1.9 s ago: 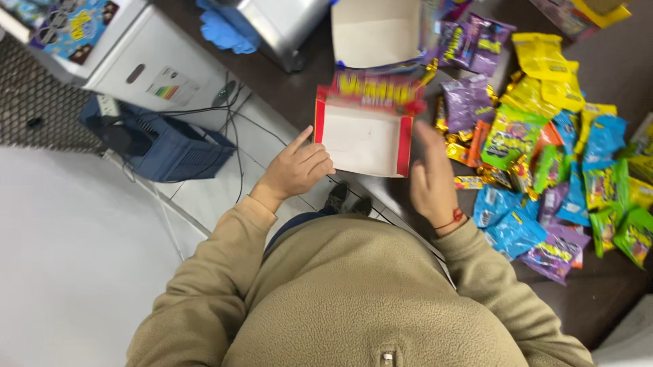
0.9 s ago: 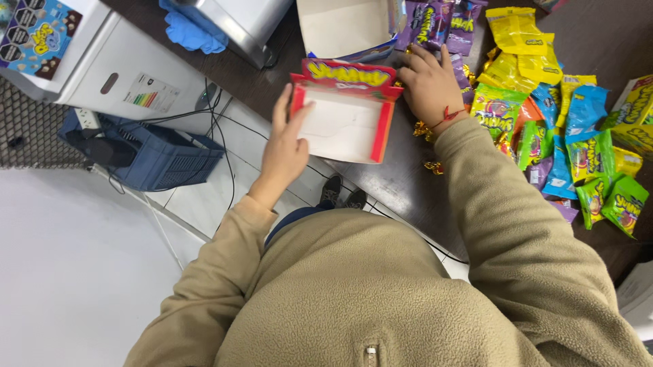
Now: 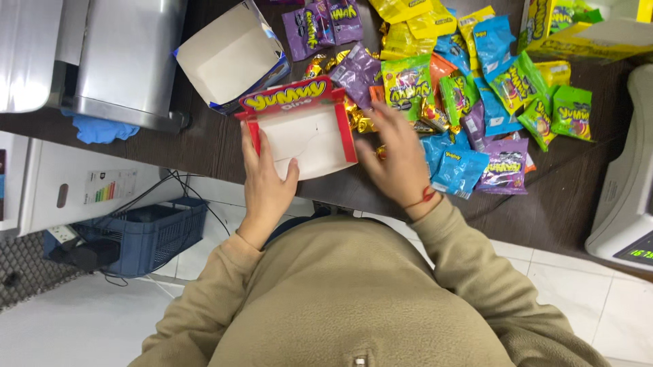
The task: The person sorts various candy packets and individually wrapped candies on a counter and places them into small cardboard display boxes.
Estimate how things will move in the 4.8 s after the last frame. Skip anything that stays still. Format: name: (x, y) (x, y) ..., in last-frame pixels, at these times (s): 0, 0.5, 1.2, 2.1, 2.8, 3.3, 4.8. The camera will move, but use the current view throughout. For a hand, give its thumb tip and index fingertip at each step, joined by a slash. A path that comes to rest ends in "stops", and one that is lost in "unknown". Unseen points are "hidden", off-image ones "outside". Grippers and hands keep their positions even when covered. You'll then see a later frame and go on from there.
red Yummy Dino display box: (301, 131) (311, 120) (308, 128) (303, 123) (300, 124) (284, 131) (284, 131)
blue Yummy candy packet: (496, 110) (496, 110) (496, 110) (496, 110) (496, 110) (496, 110) (507, 98)
left hand: (294, 161)/(261, 128) (274, 134)/(266, 112) (271, 134)/(260, 94) (278, 134)/(265, 112) (300, 154)/(278, 131) (406, 163)/(418, 147) (430, 191)/(444, 153)
right hand: (358, 142)/(362, 108) (350, 145)/(346, 111) (345, 155)/(339, 125) (398, 162)/(386, 143) (400, 156)/(390, 138) (491, 146)/(490, 133) (522, 115)/(517, 100)

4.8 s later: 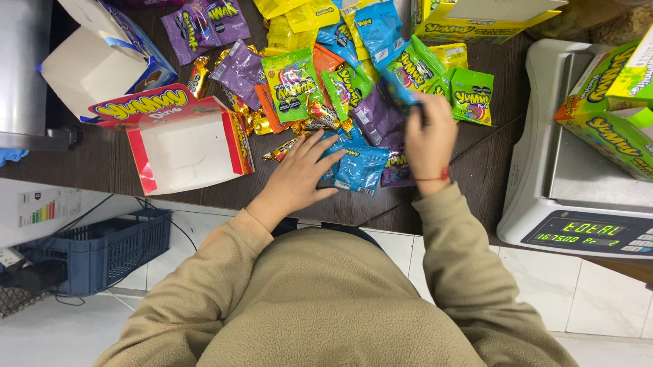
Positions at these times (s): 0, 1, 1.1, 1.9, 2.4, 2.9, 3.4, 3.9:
red Yummy Dino display box: (186, 141) (186, 141) (186, 141) (186, 141) (186, 141) (185, 141) (206, 119) (219, 118)
orange Yummy candy packet: (268, 107) (268, 107) (268, 107) (268, 107) (291, 98) (249, 123) (154, 141) (169, 137)
large green Yummy candy packet: (292, 85) (292, 85) (293, 83) (263, 41) (235, 33) stops
blue Yummy candy packet: (400, 92) (392, 110) (383, 106) (410, 126) stops
small green Yummy candy packet: (346, 89) (346, 89) (346, 89) (368, 85) (381, 97) stops
left hand: (335, 192)/(344, 153) (313, 126)/(308, 99) (299, 124)/(288, 91) (256, 48)/(232, 17) (268, 110)/(273, 84) (117, 170)/(92, 153) (140, 157)/(113, 122) (147, 152)/(133, 125)
right hand: (416, 108)/(408, 94) (407, 128)/(403, 107) (391, 143)/(387, 117) (349, 124)/(349, 99) (298, 109)/(333, 97) (254, 95)/(258, 91) (160, 132)/(153, 127) (177, 119)/(187, 119)

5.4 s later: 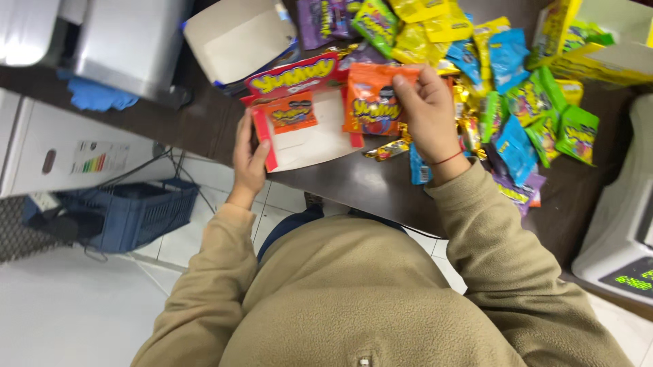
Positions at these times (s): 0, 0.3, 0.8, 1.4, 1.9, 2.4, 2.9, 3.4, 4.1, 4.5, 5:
orange Yummy candy packet: (380, 99) (312, 115) (322, 108) (322, 108) (322, 108) hidden hidden hidden hidden hidden hidden
orange Yummy candy packet: (425, 100) (425, 100) (425, 100) (424, 95) (434, 80) (293, 119) (293, 123) (289, 131) stops
orange Yummy candy packet: (537, 198) (537, 198) (537, 198) (537, 198) (537, 198) (537, 198) (537, 198) (537, 198) (526, 195) (521, 194) (580, 180)
left hand: (265, 141)/(250, 110) (268, 144)/(252, 111) (265, 141)/(252, 108) (267, 145)/(253, 110) (266, 144)/(250, 110) (268, 145)/(252, 110) (268, 144)/(252, 108) (266, 128)/(258, 119) (267, 128)/(243, 109) (441, 177)/(442, 157) (520, 178)/(513, 169)
right hand: (396, 77)/(395, 79) (328, 113)/(327, 103) (341, 87)/(338, 88) (419, 121)/(440, 92) (454, 91)/(455, 78) (314, 113)/(313, 97) (311, 123)/(310, 99) (354, 139)/(375, 109) (547, 201)/(556, 187) (512, 195)/(522, 189) (590, 203)/(594, 204)

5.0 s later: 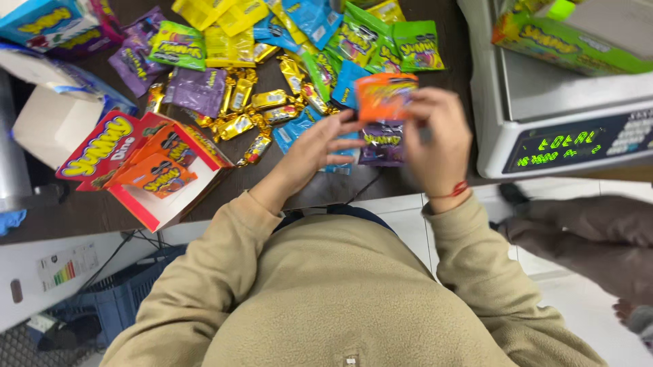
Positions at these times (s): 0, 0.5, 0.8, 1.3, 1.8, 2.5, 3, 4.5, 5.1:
red Yummy Dino display box: (153, 165) (153, 165) (153, 165) (153, 165) (144, 165) (142, 166) (150, 159) outside outside
orange Yummy candy packet: (387, 98) (237, 144) (164, 165) (172, 173) (191, 158) (184, 158) (184, 158) hidden hidden
left hand: (337, 122)/(352, 112) (238, 149)/(237, 140) (157, 172)/(157, 163) (149, 190)/(148, 185) (175, 170)/(167, 169) (104, 184)/(85, 185) (138, 201)/(131, 193) outside outside
right hand: (412, 113)/(405, 114) (251, 149)/(253, 107) (178, 165)/(167, 139) (194, 156)/(184, 150) (204, 155)/(194, 127) (211, 157)/(210, 135) (223, 111)/(209, 103) (256, 74)/(259, 49) (246, 85)/(242, 55)

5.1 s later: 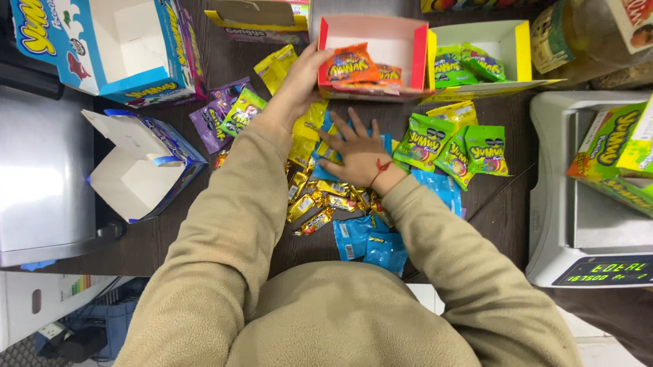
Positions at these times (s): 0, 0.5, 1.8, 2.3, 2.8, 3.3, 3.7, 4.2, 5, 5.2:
red Yummy Dino display box: (372, 59) (379, 61) (387, 61) stops
light blue Yummy display box: (112, 46) (112, 46) (112, 46) (112, 46) (112, 46) (117, 36) (231, 96) (209, 236) (186, 245) (186, 245)
blue Yummy candy packet: hidden hidden hidden hidden hidden hidden hidden (330, 165) (219, 241) (209, 253)
left hand: (332, 50)/(335, 37) (332, 57)/(326, 39) (305, 101)/(286, 73) (255, 10)/outside unknown
right hand: (319, 163)/(318, 131) (318, 168)/(316, 134) (319, 171)/(317, 133) (319, 172)/(317, 132) (319, 170)/(317, 131) (320, 169)/(318, 129) (325, 162)/(322, 124) (350, 183)/(346, 167) (235, 241)/(243, 214) (231, 241)/(230, 217)

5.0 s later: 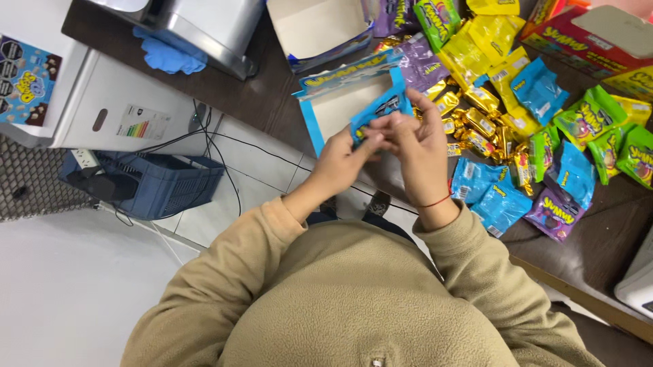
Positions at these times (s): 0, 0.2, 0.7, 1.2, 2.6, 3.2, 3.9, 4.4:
light blue Yummy display box: (347, 102) (347, 102) (351, 104) (349, 99) (347, 116) (347, 103) (341, 99) (341, 99)
large green Yummy candy packet: (437, 18) (437, 18) (437, 18) (437, 18) (437, 18) (436, 63) (343, 110) (420, 72)
blue Yummy candy packet: (380, 112) (348, 125) (349, 107) (495, 88) (493, 107) stops
left hand: (381, 137)/(383, 119) (334, 125)/(351, 134) (308, 112)/(309, 101) (319, 136)/(310, 91) (312, 141)/(311, 93) (395, 146)/(386, 106) (337, 121)/(337, 107) (348, 127)/(344, 101)
right hand: (397, 119)/(410, 99) (391, 118)/(404, 93) (371, 113)/(372, 99) (506, 102)/(518, 91) (415, 86)/(416, 64) (435, 74)/(449, 70) (357, 117)/(372, 84) (426, 84)/(435, 71)

